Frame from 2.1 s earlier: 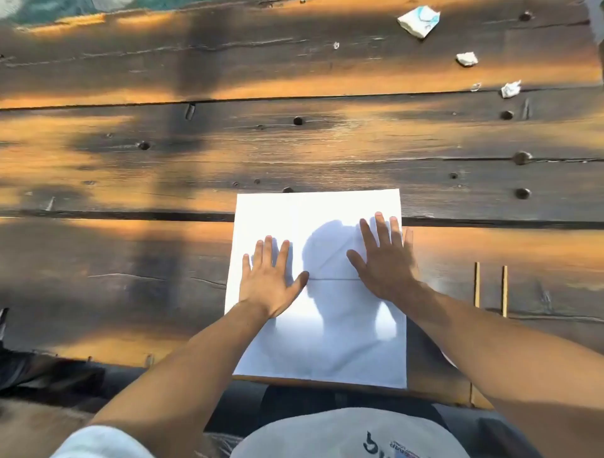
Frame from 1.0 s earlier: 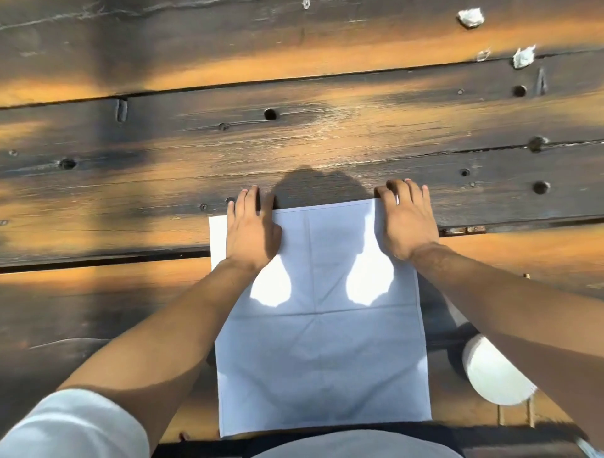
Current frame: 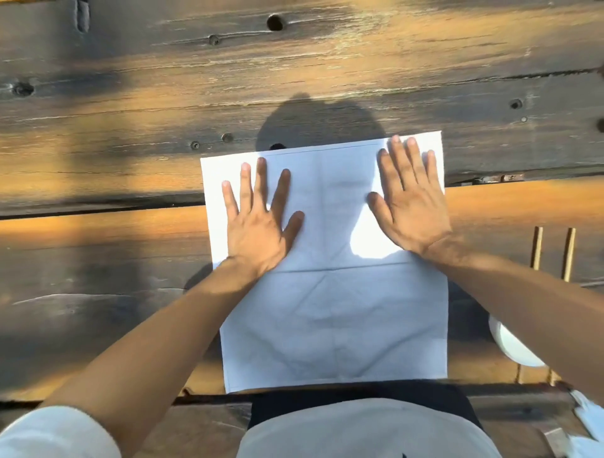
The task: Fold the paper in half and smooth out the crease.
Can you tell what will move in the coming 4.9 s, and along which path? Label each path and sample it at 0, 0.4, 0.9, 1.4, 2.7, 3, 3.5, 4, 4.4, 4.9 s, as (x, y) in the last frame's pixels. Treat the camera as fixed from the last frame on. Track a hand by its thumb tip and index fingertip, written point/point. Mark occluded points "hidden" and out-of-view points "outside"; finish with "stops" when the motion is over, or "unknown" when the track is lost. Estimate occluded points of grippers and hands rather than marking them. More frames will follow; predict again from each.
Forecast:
left hand: (301, 215)/(290, 177) (303, 233)/(295, 198) (322, 289)/(312, 253) (288, 298)/(275, 264) (303, 273)/(283, 232) (313, 260)/(290, 216) (283, 189)/(267, 164) (240, 163)/(241, 142) (213, 161)/(212, 154) (193, 167)/(193, 168)
right hand: (367, 195)/(377, 155) (358, 225)/(360, 190) (323, 282)/(326, 247) (365, 285)/(376, 249) (355, 260)/(360, 220) (351, 244)/(357, 204) (398, 176)/(401, 149) (431, 147)/(415, 123) (437, 142)/(436, 130) (461, 157)/(462, 154)

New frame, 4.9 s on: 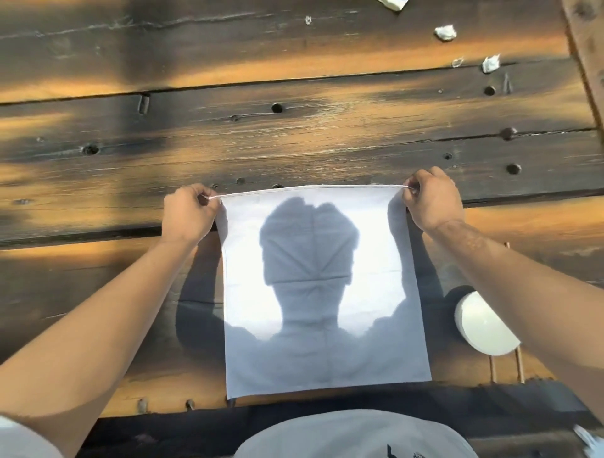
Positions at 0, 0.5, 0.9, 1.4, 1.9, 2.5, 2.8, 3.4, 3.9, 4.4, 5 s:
white square sheet of paper: (321, 285) (322, 314) (327, 327) (324, 333) (321, 330) (324, 328) (324, 329) (323, 331) (323, 335) (326, 342) (326, 337)
left hand: (215, 197)/(214, 198) (201, 241)/(206, 242) (204, 303)/(202, 296) (208, 349)/(205, 340) (217, 388)/(215, 384) (229, 401)/(225, 394) (231, 402)/(226, 393) (230, 398)/(227, 395) (234, 399)/(228, 399) (233, 395)/(230, 390) (290, 328)/(281, 295)
right hand: (408, 188)/(409, 187) (431, 236)/(426, 234) (442, 280)/(436, 272) (444, 330)/(448, 318) (439, 367)/(439, 358) (432, 380)/(436, 368) (431, 381)/(435, 372) (426, 382)/(431, 375) (430, 380)/(435, 375) (403, 366)/(402, 351) (298, 324)/(303, 292)

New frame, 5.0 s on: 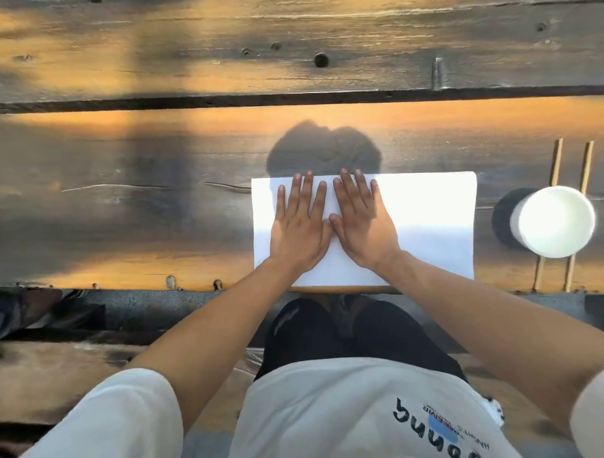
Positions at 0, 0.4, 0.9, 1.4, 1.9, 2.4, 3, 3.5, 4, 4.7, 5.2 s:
left hand: (327, 218)/(318, 184) (325, 216)/(317, 182) (327, 220)/(317, 183) (395, 219)/(390, 179) (402, 210)/(396, 178) (333, 212)/(321, 177) (308, 215)/(298, 180) (284, 211)/(262, 178) (283, 214)/(263, 178) (365, 211)/(352, 176) (368, 212)/(353, 175)
right hand: (335, 214)/(342, 183) (338, 213)/(348, 177) (425, 204)/(448, 172) (413, 200)/(431, 168) (419, 203)/(438, 172) (420, 202)/(438, 169) (324, 207)/(336, 172) (318, 207)/(330, 172) (361, 203)/(375, 168) (415, 196)/(437, 162) (441, 193)/(465, 162)

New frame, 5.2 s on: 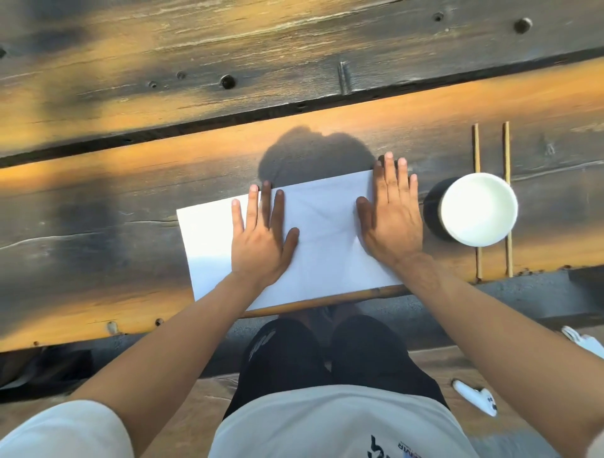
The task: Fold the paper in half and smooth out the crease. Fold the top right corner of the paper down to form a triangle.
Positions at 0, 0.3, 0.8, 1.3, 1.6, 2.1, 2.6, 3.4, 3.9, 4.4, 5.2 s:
white square sheet of paper: (296, 243) (296, 243) (296, 243) (299, 243) (293, 240) (282, 244) stops
left hand: (295, 227)/(277, 192) (321, 233)/(308, 196) (316, 228)/(303, 192) (292, 237)/(285, 209) (281, 231)/(275, 202) (282, 228)/(278, 189) (285, 227)/(271, 183) (283, 231)/(265, 182) (268, 209)/(263, 188) (270, 198)/(264, 185) (278, 197)/(272, 182)
right hand: (364, 196)/(383, 162) (348, 217)/(366, 180) (376, 198)/(364, 176) (382, 184)/(371, 176) (379, 178)/(377, 168) (349, 219)/(342, 201) (333, 275)/(321, 257) (324, 288)/(311, 268) (316, 288)/(308, 281) stops

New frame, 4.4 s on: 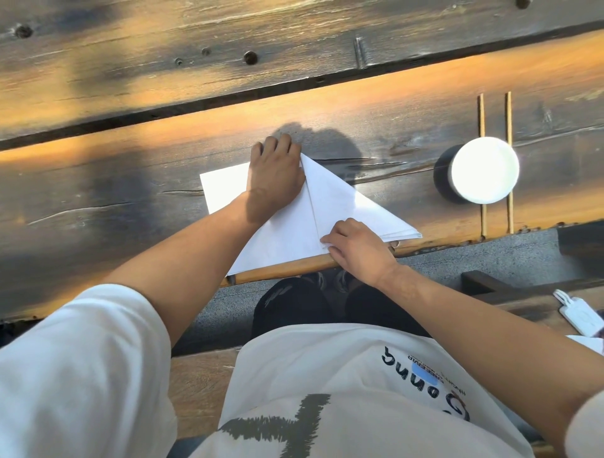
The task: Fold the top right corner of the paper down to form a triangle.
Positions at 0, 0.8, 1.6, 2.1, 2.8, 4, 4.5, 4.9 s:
left hand: (294, 167)/(287, 156) (302, 164)/(296, 152) (313, 191)/(307, 159) (319, 195)/(305, 158) (330, 208)/(306, 156) (336, 194)/(327, 159) (337, 195)/(329, 159) (339, 192)/(331, 155)
right hand: (336, 249)/(328, 241) (333, 249)/(326, 242) (326, 203)/(335, 172) (322, 209)/(336, 176) (375, 233)/(401, 203) (382, 225)/(404, 193) (347, 222)/(359, 186) (367, 234)/(382, 200)

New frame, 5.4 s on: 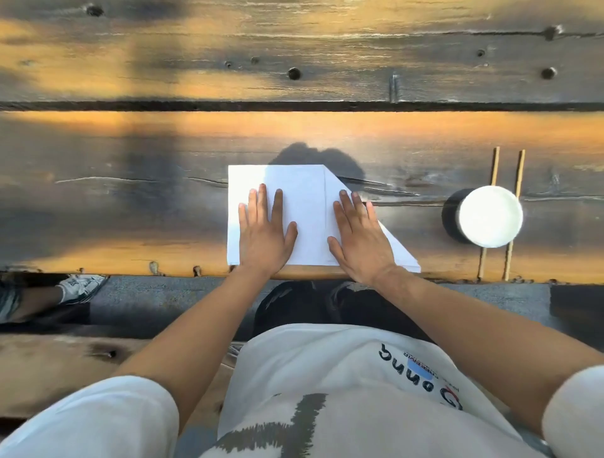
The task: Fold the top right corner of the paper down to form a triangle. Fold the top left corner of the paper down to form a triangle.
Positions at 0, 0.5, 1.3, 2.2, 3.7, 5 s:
white square sheet of paper: (317, 216) (317, 216) (317, 216) (317, 216) (315, 226) (325, 228)
left hand: (291, 222)/(274, 191) (288, 227)/(274, 198) (309, 213)/(300, 182) (344, 226)/(347, 191) (270, 231)/(278, 216) (316, 258)/(318, 252)
right hand: (333, 235)/(343, 202) (313, 209)/(327, 176) (325, 200)/(342, 169) (377, 231)/(401, 207) (319, 171)/(314, 187) (327, 162)/(332, 170)

